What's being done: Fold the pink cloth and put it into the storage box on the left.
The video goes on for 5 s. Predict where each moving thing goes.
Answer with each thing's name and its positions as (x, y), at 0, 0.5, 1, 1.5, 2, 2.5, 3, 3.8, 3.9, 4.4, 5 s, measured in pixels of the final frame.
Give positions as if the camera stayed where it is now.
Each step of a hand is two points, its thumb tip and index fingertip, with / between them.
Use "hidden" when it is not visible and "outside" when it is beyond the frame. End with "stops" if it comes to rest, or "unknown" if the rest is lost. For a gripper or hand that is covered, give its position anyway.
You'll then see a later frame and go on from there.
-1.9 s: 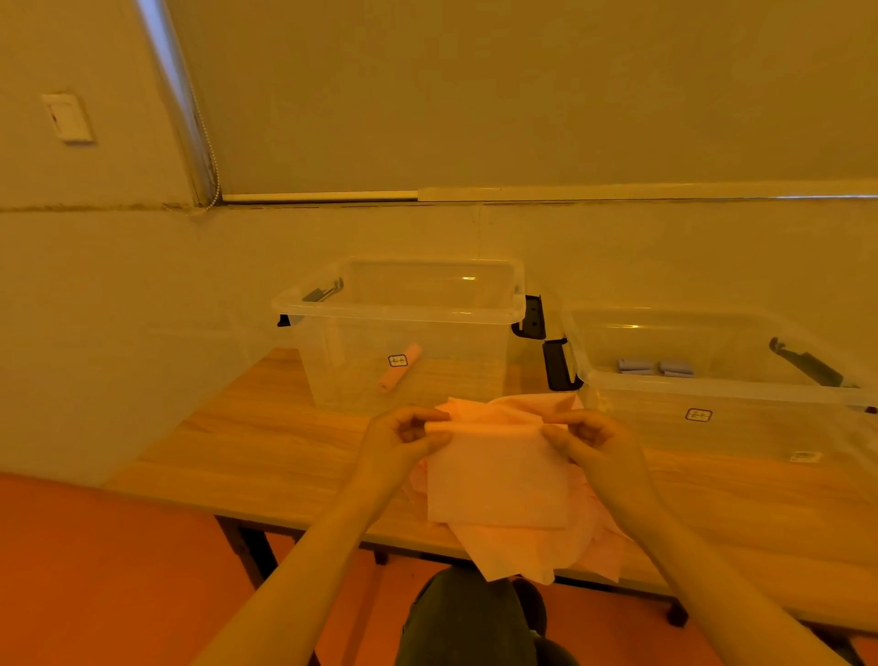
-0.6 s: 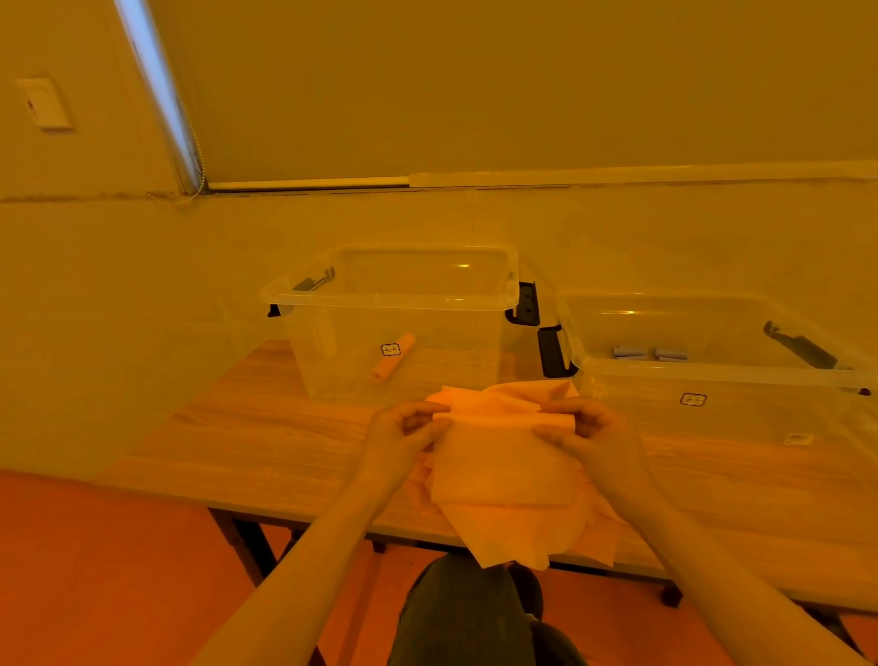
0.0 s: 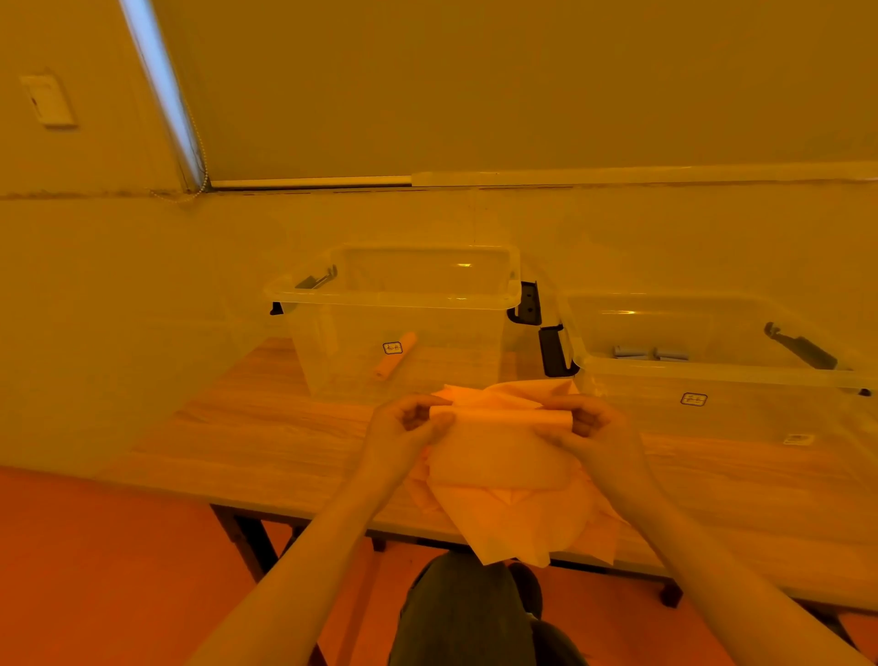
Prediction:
left hand: (447, 416)/(448, 406) (447, 413)/(450, 405) (449, 417)/(450, 403) (452, 420)/(454, 403) (460, 424)/(460, 406) (461, 425)/(461, 407) (464, 424)/(462, 404) (462, 428)/(455, 404) stops
right hand: (539, 423)/(544, 398) (541, 424)/(548, 399) (542, 425)/(546, 402) (542, 422)/(545, 404) (551, 431)/(558, 404) (551, 429)/(556, 409) (552, 430)/(555, 411) (550, 432)/(554, 413) (549, 431)/(552, 417) (549, 437)/(550, 419) (546, 439)/(549, 418)

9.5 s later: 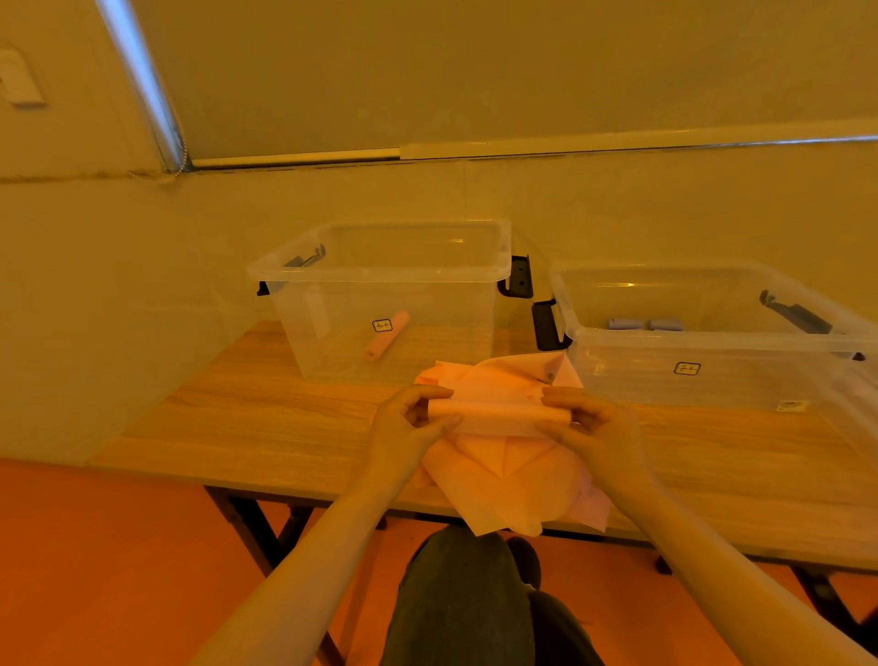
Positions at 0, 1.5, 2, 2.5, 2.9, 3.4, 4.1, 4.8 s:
left hand: (460, 414)/(451, 390) (468, 402)/(462, 381) (471, 406)/(465, 381) (465, 400)/(462, 381) (466, 400)/(459, 380) (462, 394)/(456, 377) (457, 397)/(449, 378) (465, 406)/(456, 382)

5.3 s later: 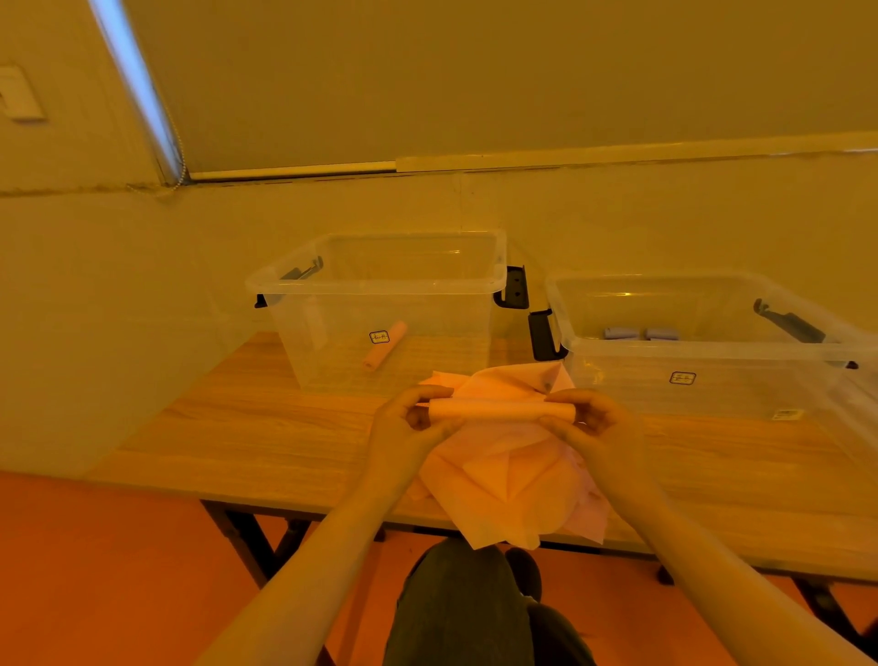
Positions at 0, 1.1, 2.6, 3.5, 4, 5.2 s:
pink cloth strip: (502, 412) (548, 234) outside (616, 110) (597, 206) (569, 287)
left hand: (461, 415)/(451, 387) (501, 220)/(497, 199) outside (558, 16)/outside (526, 138)/(525, 112) (515, 237)/(515, 222)
right hand: (544, 416)/(552, 392) (595, 248)/(607, 212) outside outside (665, 131)/(677, 101) (619, 257)/(625, 232)

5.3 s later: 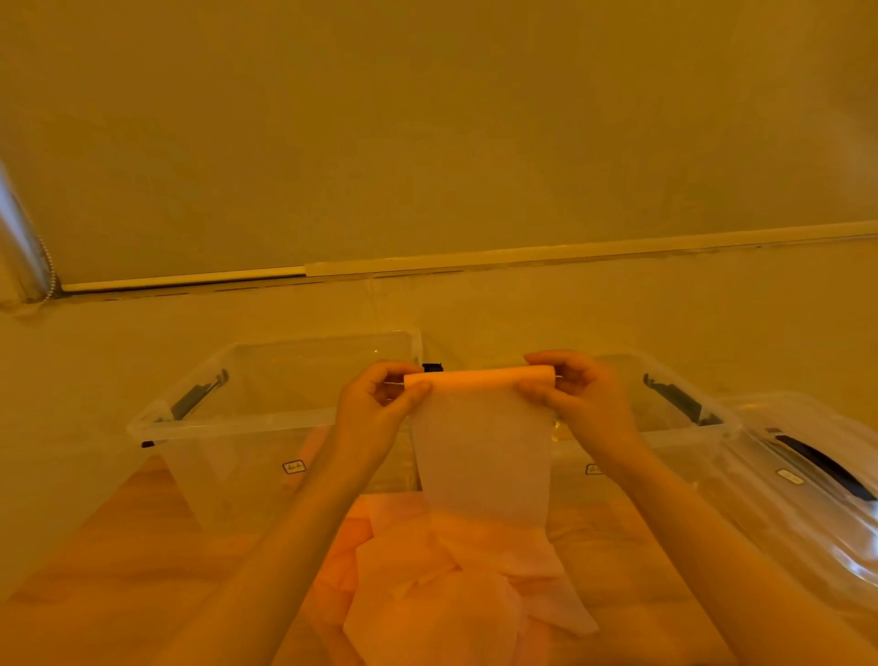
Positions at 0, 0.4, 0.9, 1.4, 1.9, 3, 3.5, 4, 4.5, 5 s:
left hand: (424, 378)/(420, 364) (426, 388)/(421, 370) (426, 391)/(422, 370) (419, 394)/(416, 376) (428, 399)/(425, 380) (431, 408)/(428, 387) (433, 408)/(432, 390) (434, 419)/(430, 387) (431, 403)/(429, 398) (435, 426)/(434, 399)
right hand: (523, 383)/(525, 359) (524, 389)/(529, 362) (524, 395)/(527, 367) (518, 400)/(519, 369) (524, 402)/(526, 371) (523, 402)/(525, 378) (525, 409)/(525, 382) (528, 416)/(528, 373) (530, 416)/(531, 384) (532, 410)/(534, 391)

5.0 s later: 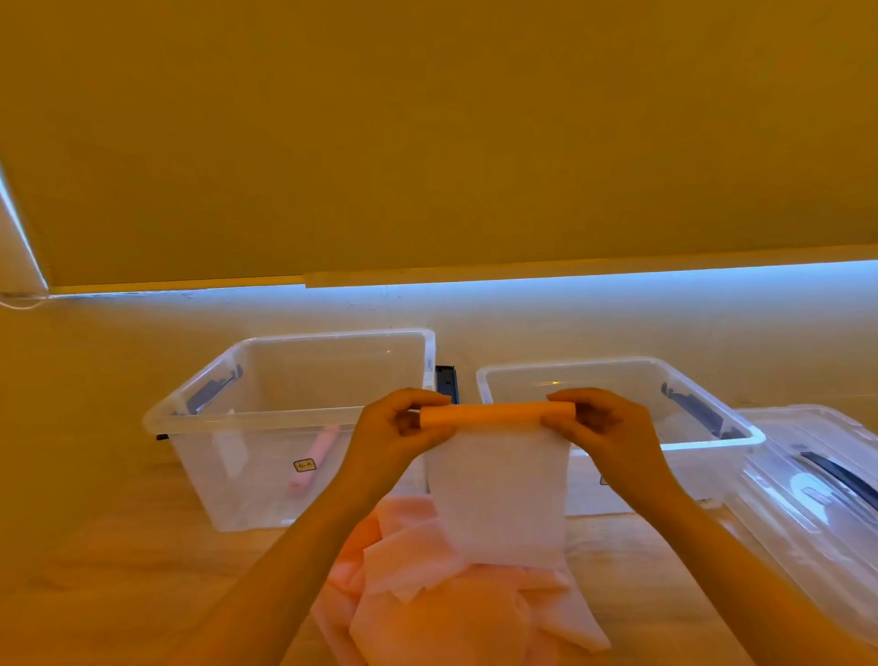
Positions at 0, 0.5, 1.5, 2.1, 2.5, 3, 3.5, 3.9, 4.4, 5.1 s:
pink cloth strip: (498, 442) (495, 446) (498, 438) (504, 434) (503, 433) (502, 431) (508, 409) (508, 305) (516, 215) (499, 363)
left hand: (449, 430)/(448, 402) (445, 418)/(445, 405) (440, 421)/(441, 401) (446, 417)/(445, 398) (446, 414)/(444, 398) (448, 414)/(442, 396) (452, 385)/(449, 359) (455, 265)/(448, 236) (454, 115)/(445, 84) (443, 296)/(439, 274)
right hand: (549, 417)/(551, 398) (545, 421)/(545, 403) (543, 424)/(544, 399) (549, 411)/(552, 394) (546, 423)/(549, 395) (546, 422)/(549, 394) (553, 391)/(557, 376) (551, 265)/(557, 247) (570, 109)/(578, 91) (540, 288)/(543, 276)

